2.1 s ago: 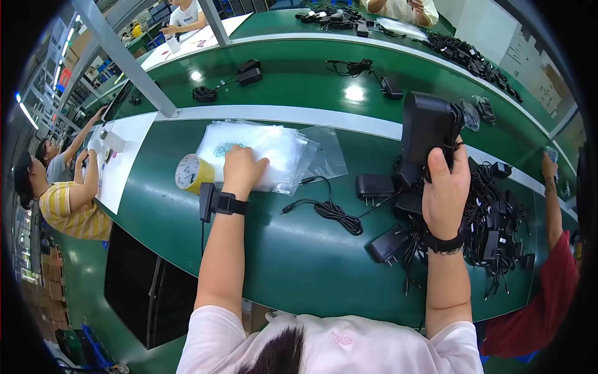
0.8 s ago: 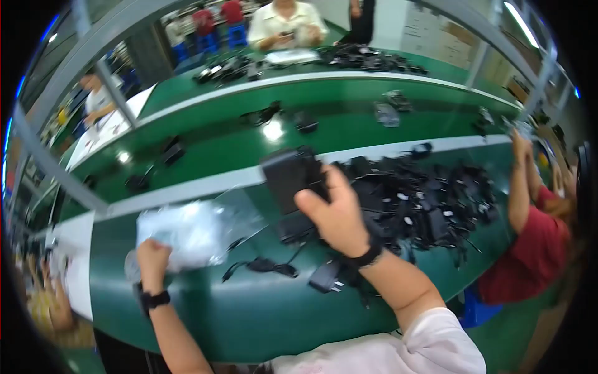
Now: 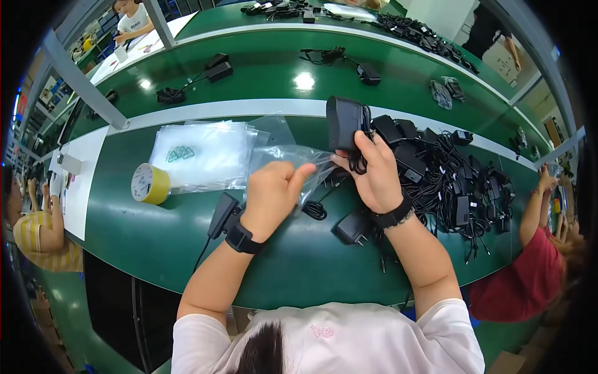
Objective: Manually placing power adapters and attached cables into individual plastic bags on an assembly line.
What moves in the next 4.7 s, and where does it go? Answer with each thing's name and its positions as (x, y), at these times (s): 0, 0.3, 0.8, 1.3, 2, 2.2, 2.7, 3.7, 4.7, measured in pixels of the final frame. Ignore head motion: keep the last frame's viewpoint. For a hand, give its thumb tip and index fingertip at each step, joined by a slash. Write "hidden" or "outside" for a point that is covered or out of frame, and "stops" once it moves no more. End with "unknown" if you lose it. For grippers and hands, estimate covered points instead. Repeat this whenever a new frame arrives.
black power adapter with cable: (347, 126) (313, 156) (309, 138) (285, 142) (279, 128) (293, 130) (293, 113) (275, 126) (272, 133)
clear plastic bag: (294, 168) (293, 157) (279, 134) (276, 137) (271, 118) (287, 118) (302, 119) (292, 126) (301, 116)
left hand: (315, 172)/(289, 187) (280, 145)/(272, 165) (293, 160)/(285, 161) (302, 168)/(298, 170) (355, 172)/(347, 169) (256, 110)/(193, 79) (292, 119)/(286, 103) (299, 134)/(296, 116) (298, 146)/(285, 112)
right hand: (360, 132)/(349, 131) (321, 177)/(337, 137) (315, 145)/(314, 137) (299, 153)/(294, 153) (287, 145)/(299, 98) (312, 140)/(307, 102) (304, 130)/(320, 94) (320, 122)/(313, 97) (325, 113)/(289, 107)

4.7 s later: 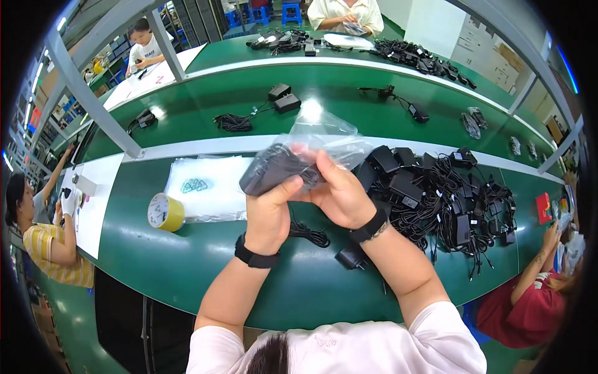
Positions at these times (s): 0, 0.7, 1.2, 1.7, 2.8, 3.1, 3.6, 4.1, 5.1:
black power adapter with cable: (278, 170) (299, 176) (290, 174) hidden (384, 112) stops
clear plastic bag: (304, 154) (304, 164) (287, 170) hidden (384, 112) stops
black power adapter with cable: (287, 104) (287, 104) (287, 104) (287, 104) (216, 161) (181, 158) (290, 166) (286, 167) (300, 187)
left hand: (301, 182)/(289, 152) (296, 171)/(295, 175) (254, 151)/(242, 147) (100, 209)/(93, 190) (181, 158)/(216, 134) (145, 152)/(169, 134) (314, 172)/(295, 159) (314, 171)/(288, 159) (338, 210)/(309, 169)
right hand: (322, 152)/(292, 147) (325, 147)/(304, 152) (313, 151)/(303, 149) (361, 118)/(370, 110) (294, 195)/(282, 176) (296, 207)/(290, 190) (320, 172)/(309, 132) (317, 183)/(302, 138) (319, 241)/(334, 139)

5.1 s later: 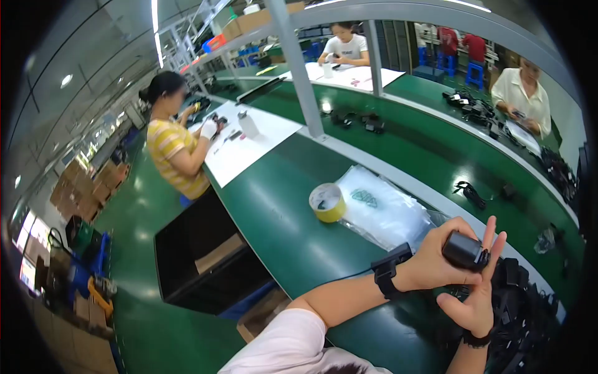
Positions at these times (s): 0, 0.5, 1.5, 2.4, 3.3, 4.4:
black power adapter with cable: (464, 251) (473, 299) (443, 232) (523, 232) (476, 231) (455, 226)
clear plastic bag: hidden hidden (412, 215) (372, 210) (438, 239) (453, 195)
left hand: (474, 282)/(474, 239) (474, 296)/(481, 280) (472, 253)/(468, 234) (374, 214)/(368, 201) (439, 254)/(424, 245) (457, 243)/(448, 242)
right hand: (446, 298)/(502, 228) (480, 244)/(466, 236) (480, 244)/(469, 232) (525, 245)/(531, 225) (495, 233)/(477, 230) (462, 232)/(454, 233)

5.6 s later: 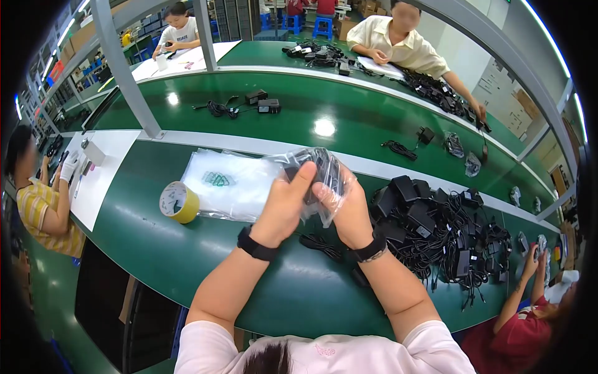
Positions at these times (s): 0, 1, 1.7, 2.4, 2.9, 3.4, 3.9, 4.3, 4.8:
black power adapter with cable: (311, 173) (294, 173) (291, 171) (326, 187) (322, 198) (306, 194) (313, 192) (335, 175) (419, 136)
clear plastic bag: (308, 178) (299, 176) (312, 166) (331, 175) (324, 184) (311, 184) (316, 187) (331, 175) (419, 136)
left hand: (309, 165)/(318, 164) (306, 180)/(310, 171) (301, 174)/(305, 163) (312, 182)/(297, 154) (316, 184)/(309, 192) (294, 174)/(289, 174) (303, 177)/(306, 168) (281, 166)/(279, 170) (198, 157)/(203, 153)
right hand: (316, 182)/(317, 165) (327, 187)/(323, 164) (366, 163)/(369, 164) (345, 172)/(344, 169) (359, 163)/(353, 166) (351, 210)/(317, 161) (330, 188)/(322, 173) (347, 154)/(335, 154) (343, 122)/(348, 114)

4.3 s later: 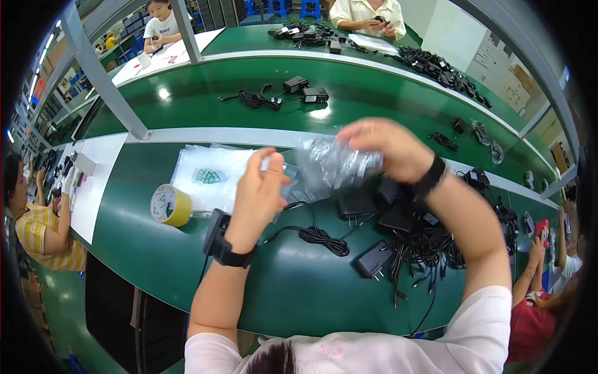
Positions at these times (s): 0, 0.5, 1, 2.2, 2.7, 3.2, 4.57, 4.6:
black power adapter with cable: (341, 164) (446, 123) stops
clear plastic bag: (336, 164) (446, 123) stops
black power adapter with cable: (316, 95) (316, 95) (351, 98) (326, 181) (321, 184) (295, 187) (305, 184) (302, 187)
left hand: (280, 159)/(278, 162) (177, 166)/(183, 160) (131, 187)/(147, 170) (335, 193)/(317, 158) (328, 191)/(306, 159) (323, 193)/(293, 160) (327, 182)/(300, 168) (330, 183)/(301, 170)
right hand: (354, 141)/(340, 141) (344, 103)/(349, 94) (347, 82)/(350, 83) (355, 156)/(343, 132) (339, 195)/(339, 160) (314, 228)/(310, 163) (346, 178)/(315, 178) (354, 173)/(317, 179)

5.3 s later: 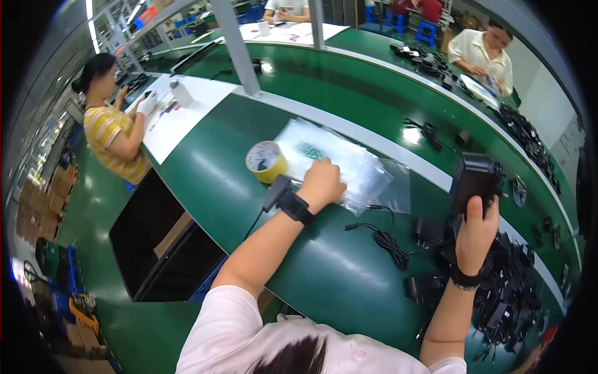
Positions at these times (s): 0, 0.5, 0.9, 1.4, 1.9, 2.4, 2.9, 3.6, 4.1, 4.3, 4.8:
black power adapter with cable: (475, 183) (468, 181) (449, 173) (422, 200) (421, 176) (397, 171) (397, 171) (390, 173) (385, 166) (385, 166) (408, 183)
clear plastic bag: (329, 164) (328, 165) (415, 206) (421, 176) (415, 144) (401, 153) (400, 170) (401, 186) (405, 171) (419, 160) (423, 180)
left hand: (341, 182)/(332, 177) (327, 155)/(317, 157) (417, 214)/(399, 209) (411, 176)/(405, 182) (428, 207)/(421, 204) (430, 208)/(423, 205) (396, 132)/(385, 122) (399, 184)/(404, 173) (395, 174)/(396, 160) (394, 173)/(395, 158) (404, 188)/(388, 152)
right hand: (477, 196)/(479, 179) (479, 187)/(465, 178) (463, 182)/(445, 178) (415, 218)/(438, 190) (432, 183)/(424, 184) (406, 179)/(413, 156) (400, 184)/(402, 163) (405, 187)/(412, 188) (431, 183)/(429, 180) (486, 170)/(487, 165) (424, 184)/(420, 182)

